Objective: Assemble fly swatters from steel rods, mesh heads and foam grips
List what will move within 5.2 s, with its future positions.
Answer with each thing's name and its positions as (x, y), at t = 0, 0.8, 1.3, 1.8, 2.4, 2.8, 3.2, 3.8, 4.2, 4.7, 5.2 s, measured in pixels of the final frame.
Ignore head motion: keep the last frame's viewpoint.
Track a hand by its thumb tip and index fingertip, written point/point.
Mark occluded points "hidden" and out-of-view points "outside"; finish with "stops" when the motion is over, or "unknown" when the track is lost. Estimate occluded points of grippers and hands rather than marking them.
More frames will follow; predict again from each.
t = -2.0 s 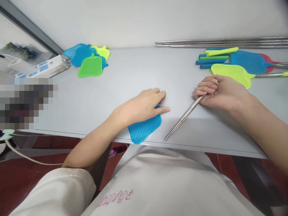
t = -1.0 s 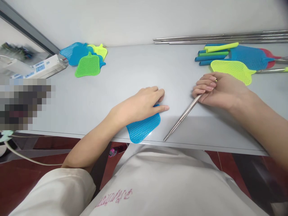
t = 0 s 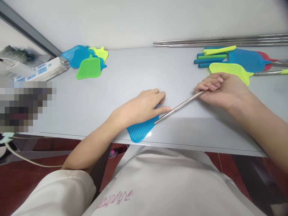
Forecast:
blue mesh swatter head: (142, 126) (140, 128) (131, 131) stops
steel rod: (187, 102) (195, 92) (194, 93) (194, 93) (193, 94) (193, 94) (192, 95) (190, 98) (187, 102) (187, 102) (191, 97)
left hand: (171, 109)/(160, 109) (175, 104)/(170, 108) (173, 101)/(166, 109) (174, 103)/(166, 110) (174, 104)/(168, 109) (174, 104)/(168, 109) (176, 105)/(168, 110) (176, 109)/(166, 115) (177, 114)/(167, 118) (177, 118)/(165, 119) (177, 109)/(165, 116)
right hand: (210, 77)/(222, 82) (225, 76)/(233, 81) (226, 76)/(233, 81) (224, 76)/(231, 82) (222, 75)/(230, 83) (221, 74)/(230, 85) (220, 74)/(229, 84) (215, 78)/(224, 83) (207, 82)/(218, 84) (209, 81)/(219, 84) (216, 79)/(226, 83)

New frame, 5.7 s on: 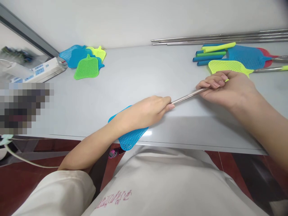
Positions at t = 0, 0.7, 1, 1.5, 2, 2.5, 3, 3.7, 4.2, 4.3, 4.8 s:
steel rod: (190, 95) (191, 95) (192, 95) (192, 96) (187, 103) (187, 104) (186, 107) (185, 110) (185, 110) (185, 110) (183, 104)
right hand: (216, 76)/(227, 80) (216, 76)/(227, 80) (217, 76)/(227, 79) (216, 76)/(227, 80) (211, 79)/(220, 82) (208, 80)/(218, 83) (204, 80)/(214, 84) (200, 83)/(211, 85) (200, 83)/(211, 85) (199, 83)/(211, 85) (206, 81)/(215, 84)

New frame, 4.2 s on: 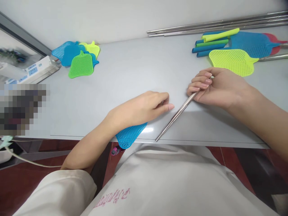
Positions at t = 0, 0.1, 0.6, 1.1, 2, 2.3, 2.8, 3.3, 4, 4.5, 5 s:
blue mesh swatter head: (129, 131) (129, 131) (128, 131) (124, 125) (127, 124) (131, 124) (132, 124) (133, 124) (141, 123) stops
steel rod: (184, 106) (185, 106) (182, 100) (184, 92) (183, 91) (183, 89) (182, 89) (187, 91) (194, 88) (194, 83) (195, 83)
left hand: (174, 105)/(165, 113) (174, 106)/(165, 113) (175, 106)/(165, 113) (170, 102)/(163, 109) (140, 107)/(137, 97) (133, 138)/(125, 104) (136, 140)/(129, 103) (135, 135)/(128, 102) (143, 117)/(138, 107) (140, 114)/(133, 110) (140, 114)/(134, 111)
right hand: (200, 75)/(212, 77) (199, 75)/(211, 77) (206, 73)/(216, 76) (211, 71)/(221, 76) (215, 66)/(224, 73) (217, 66)/(223, 75) (217, 67)/(226, 74) (221, 65)/(231, 71) (229, 63)/(238, 68) (231, 62)/(240, 66) (233, 60)/(243, 64)

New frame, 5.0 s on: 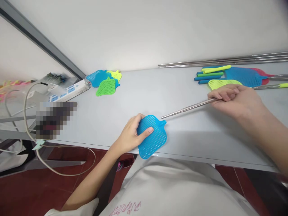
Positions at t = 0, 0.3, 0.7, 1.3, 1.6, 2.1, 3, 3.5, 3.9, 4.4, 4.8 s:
blue mesh swatter head: (152, 136) (152, 136) (152, 137) (152, 137) (152, 138) (151, 137) (152, 138) (151, 138) (151, 139) (149, 144) (150, 147)
steel rod: (199, 104) (198, 108) (196, 108) (198, 108) (197, 108) (199, 107) (201, 107) (205, 104) (203, 108) (199, 113) (202, 114)
left hand: (153, 128)/(147, 125) (153, 128)/(147, 125) (153, 129)/(147, 125) (154, 128)/(148, 126) (154, 128)/(148, 126) (153, 129)/(147, 126) (153, 128)/(148, 126) (152, 128)/(147, 126) (153, 128)/(147, 127) (152, 128)/(147, 132) (155, 126)/(148, 134)
right hand: (228, 90)/(238, 93) (222, 93)/(232, 96) (223, 92)/(232, 95) (223, 92)/(233, 95) (222, 93)/(232, 95) (225, 91)/(235, 93) (227, 91)/(237, 92) (234, 89)/(243, 90) (230, 90)/(239, 91) (223, 94)/(232, 96) (229, 88)/(238, 96)

